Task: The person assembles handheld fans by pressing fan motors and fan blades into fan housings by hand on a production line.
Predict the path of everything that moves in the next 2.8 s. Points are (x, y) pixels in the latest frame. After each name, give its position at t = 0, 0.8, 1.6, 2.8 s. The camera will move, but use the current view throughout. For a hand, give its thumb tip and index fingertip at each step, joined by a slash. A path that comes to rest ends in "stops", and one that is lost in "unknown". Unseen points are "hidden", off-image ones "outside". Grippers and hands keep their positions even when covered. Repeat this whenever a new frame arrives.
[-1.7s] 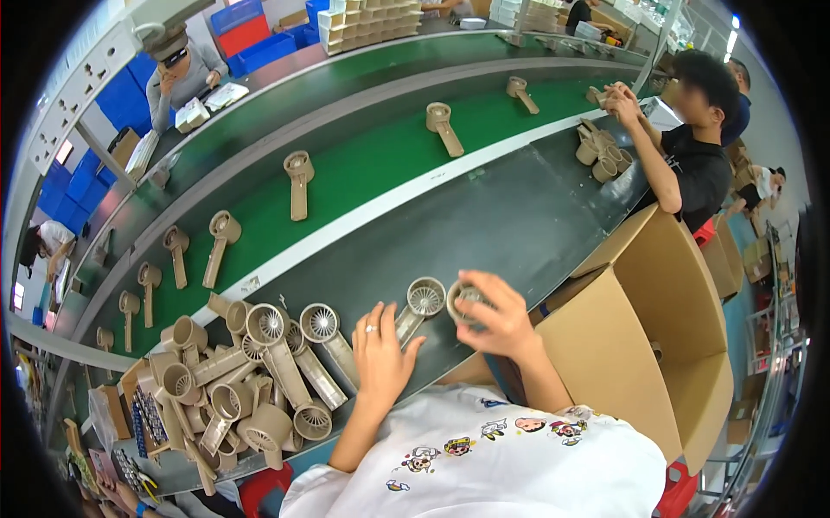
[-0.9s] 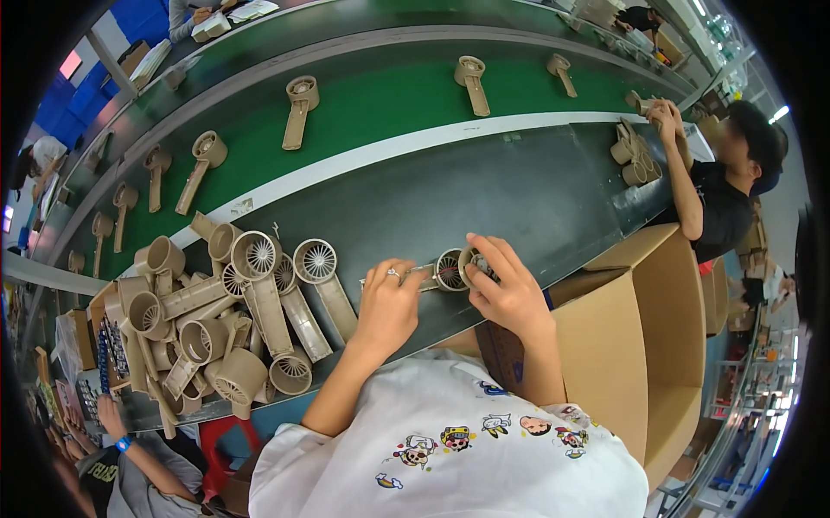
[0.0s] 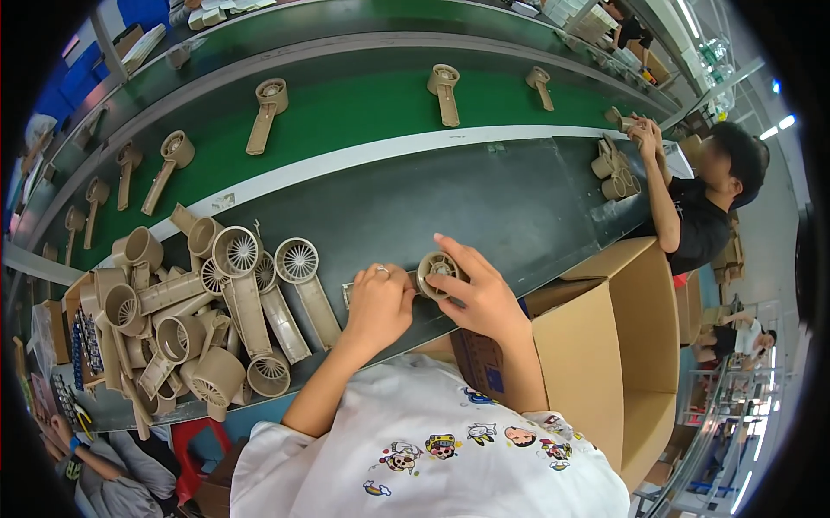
beige fan housing with handle: (412, 281) (410, 287) (405, 285) (340, 172)
round beige fan motor insert: (438, 273) (437, 272) (433, 277) (344, 148)
left hand: (405, 293)/(405, 288) (408, 293)/(403, 289) (385, 289)/(380, 286) (357, 251)/(334, 219)
right hand: (446, 298)/(437, 280) (439, 302)/(449, 287) (438, 302)/(443, 289) (343, 190)/(340, 202)

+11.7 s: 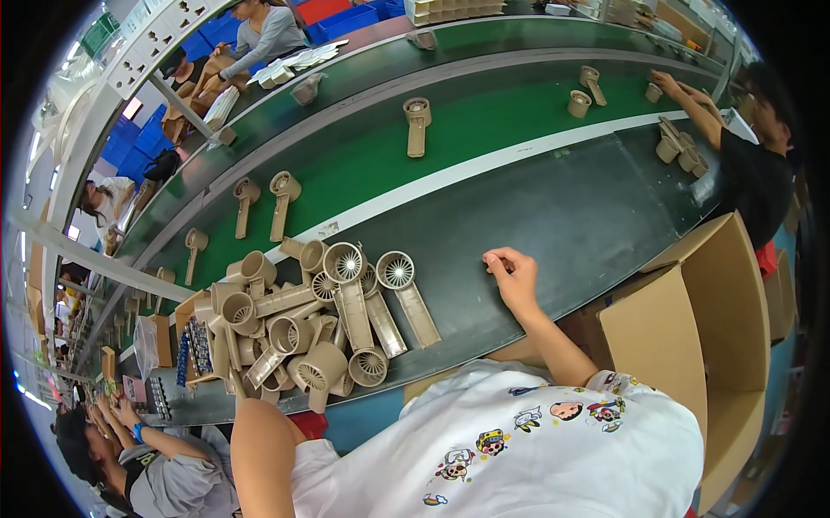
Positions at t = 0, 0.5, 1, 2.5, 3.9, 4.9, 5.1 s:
beige fan housing with handle: (406, 294) (406, 294) (406, 294) (481, 267) (473, 284) (464, 297) (464, 297)
round beige fan motor insert: (578, 104) (578, 104) (578, 104) (578, 104) (511, 224) (506, 309) (513, 312)
right hand: (489, 255)/(485, 256) (489, 256)/(486, 257) (488, 259)/(486, 259) (482, 286)/(487, 298) (504, 236)/(516, 196) (493, 345)/(495, 304) (498, 349)/(505, 313)

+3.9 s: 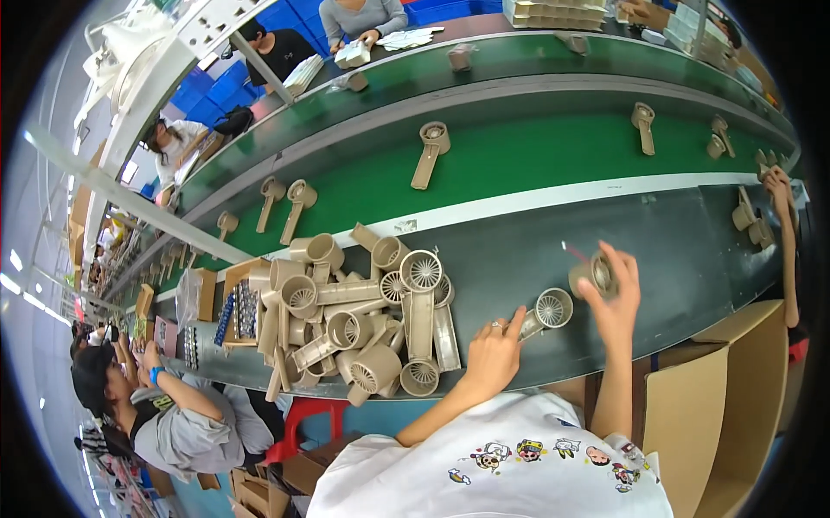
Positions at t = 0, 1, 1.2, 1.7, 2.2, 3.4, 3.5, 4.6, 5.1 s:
beige fan housing with handle: (538, 319) (529, 333) (529, 333) (529, 333) (529, 333) (529, 333) (529, 333) (538, 326) (537, 327)
round beige fan motor insert: (594, 276) (576, 373) (581, 378) (569, 363) (571, 369) (550, 380) (550, 380) (584, 323) (569, 323)
left hand: (518, 345)/(519, 308) (522, 383)/(519, 392) (522, 385)/(516, 404) (511, 372)/(511, 395) (532, 374)/(531, 396) (530, 373)/(525, 381) (530, 373)/(525, 380) (516, 341)/(524, 326) (533, 341)/(539, 326)
right hand: (582, 282)/(603, 245) (544, 388)/(560, 353) (548, 393)/(567, 364) (538, 386)/(556, 361) (558, 391)/(568, 371) (546, 385)/(553, 375) (546, 385)/(553, 375) (578, 336)/(579, 325) (572, 336)/(569, 326)

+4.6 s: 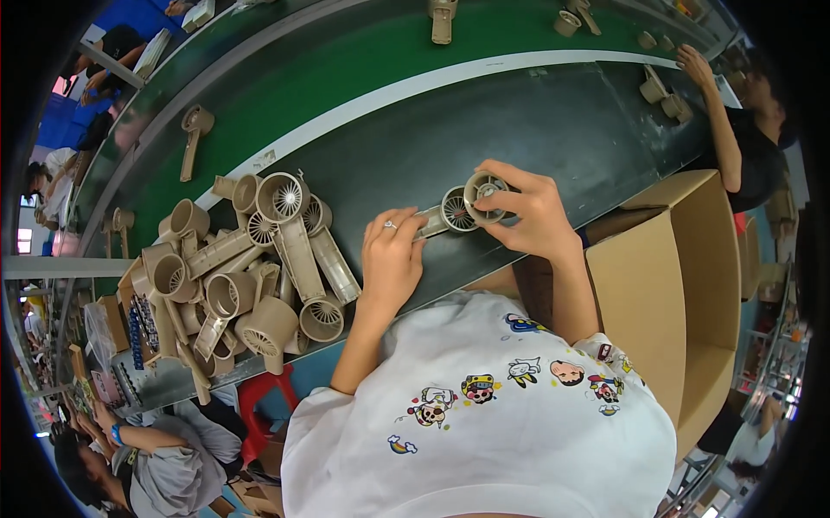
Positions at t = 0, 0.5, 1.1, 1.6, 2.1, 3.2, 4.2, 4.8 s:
beige fan housing with handle: (438, 219) (434, 222) (434, 223) (434, 223) (423, 226) (418, 231) (286, 91) (308, 41)
round beige fan motor insert: (489, 197) (462, 206) (459, 207) (454, 208) (441, 198) (448, 219) (279, 58) (314, 24)
left hand: (418, 242)/(420, 222) (437, 237)/(438, 218) (447, 234)/(440, 216) (442, 229)/(440, 221) (434, 224)/(432, 223) (410, 233)/(406, 236) (420, 241)/(396, 211) (330, 257)/(285, 234)
right hand: (488, 218)/(485, 204) (481, 219)/(474, 208) (477, 216)/(473, 203) (477, 232)/(465, 206) (458, 220)/(476, 200) (471, 236)/(475, 224) (318, 113)/(328, 122) (290, 73)/(294, 64)

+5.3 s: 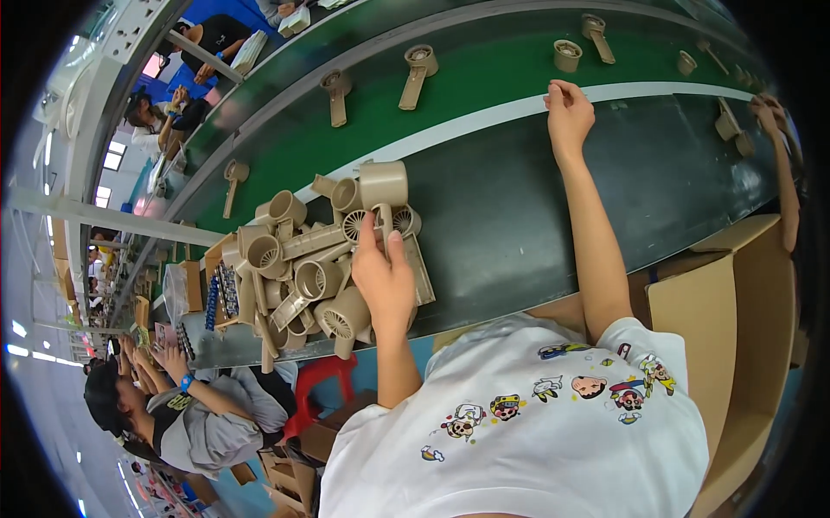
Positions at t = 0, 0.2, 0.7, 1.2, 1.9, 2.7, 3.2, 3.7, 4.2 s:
beige fan housing with handle: (384, 203) (428, 220) (497, 233) (502, 245) (505, 235) (505, 235) (505, 235) (506, 241) (511, 242)
round beige fan motor insert: (567, 56) (567, 56) (551, 37) (553, 92) (550, 258) (557, 274) (540, 255) (530, 229) (503, 234)
left hand: (394, 234)/(372, 215) (407, 247)/(443, 220) (483, 256)/(518, 239) (479, 257)/(481, 242) (504, 277)/(507, 280) (493, 294)/(504, 315) (511, 273)/(505, 280) (497, 262)/(497, 237) (512, 253)/(510, 247)
right hand: (553, 86)/(550, 84) (540, 80)/(556, 70) (512, 52)/(559, 40) (503, 137)/(514, 102) (523, 294)/(534, 227) (538, 313)/(550, 281) (543, 276)/(540, 259) (552, 247)/(550, 236) (544, 258)/(539, 243)

